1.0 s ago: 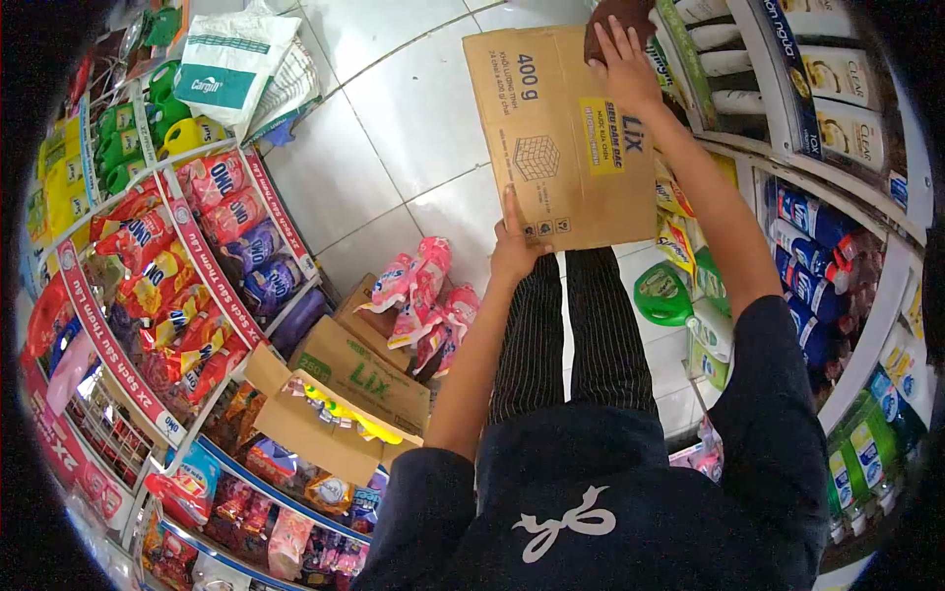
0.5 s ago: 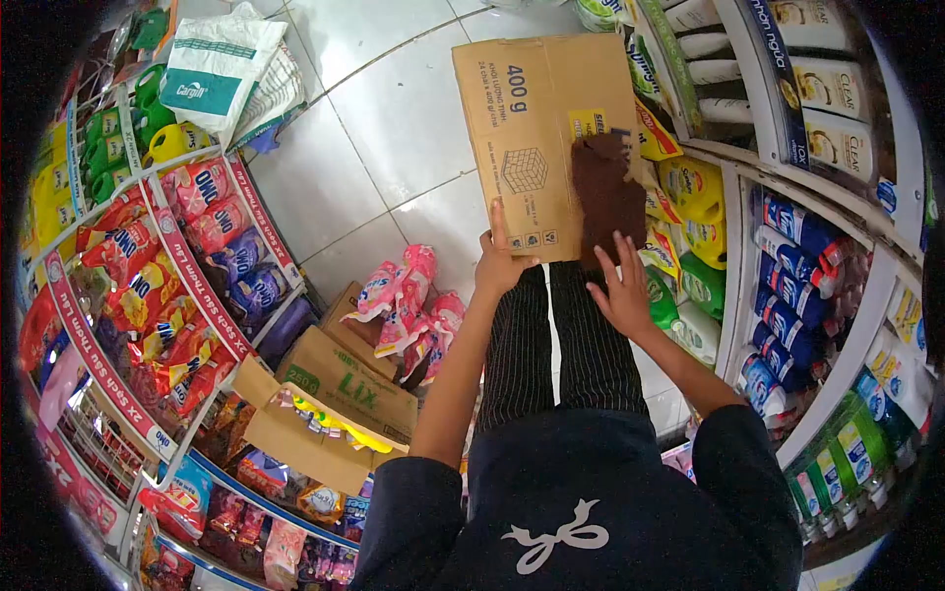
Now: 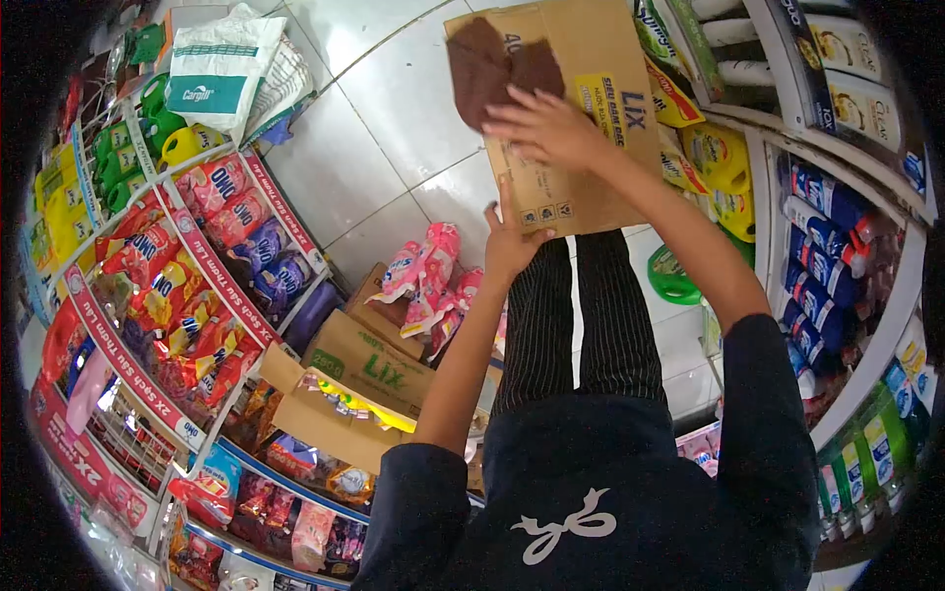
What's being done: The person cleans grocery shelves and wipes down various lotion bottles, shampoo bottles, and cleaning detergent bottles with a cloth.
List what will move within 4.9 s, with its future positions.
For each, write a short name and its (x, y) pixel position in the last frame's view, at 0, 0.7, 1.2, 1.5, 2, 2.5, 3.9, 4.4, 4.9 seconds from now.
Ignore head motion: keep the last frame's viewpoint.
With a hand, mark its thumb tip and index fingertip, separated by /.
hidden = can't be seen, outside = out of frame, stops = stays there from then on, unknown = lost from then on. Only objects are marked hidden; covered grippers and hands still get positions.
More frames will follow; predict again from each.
brown cloth: (499, 77) (541, 187) (533, 196) (517, 94) (530, 164) (453, 214) (510, 213) (619, 220) (520, 225)
left hand: (549, 233)/(495, 180) (541, 219)/(487, 184) (521, 200)/(502, 214) (502, 62)/(471, 73) (518, 162)/(488, 157) (462, 232)/(447, 225) (536, 213)/(515, 208) (648, 215)/(644, 212) (532, 228)/(525, 230)
right hand: (519, 152)/(492, 124) (552, 253)/(534, 233) (617, 119)/(646, 96) stops

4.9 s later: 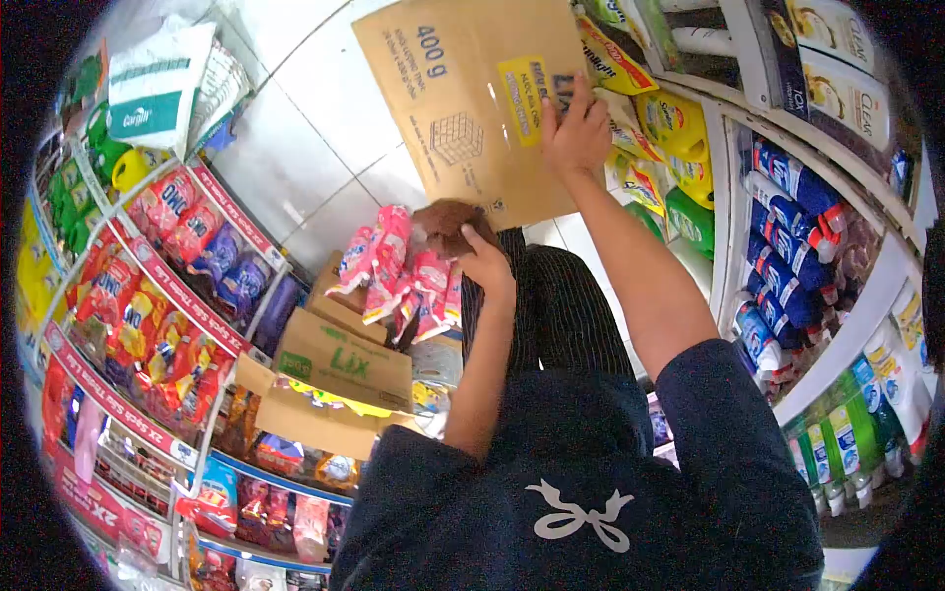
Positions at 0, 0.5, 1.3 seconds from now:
brown cloth: (450, 225) outside (489, 135)
left hand: (462, 228)/(457, 228) (401, 12)/outside (499, 202)/(498, 176)

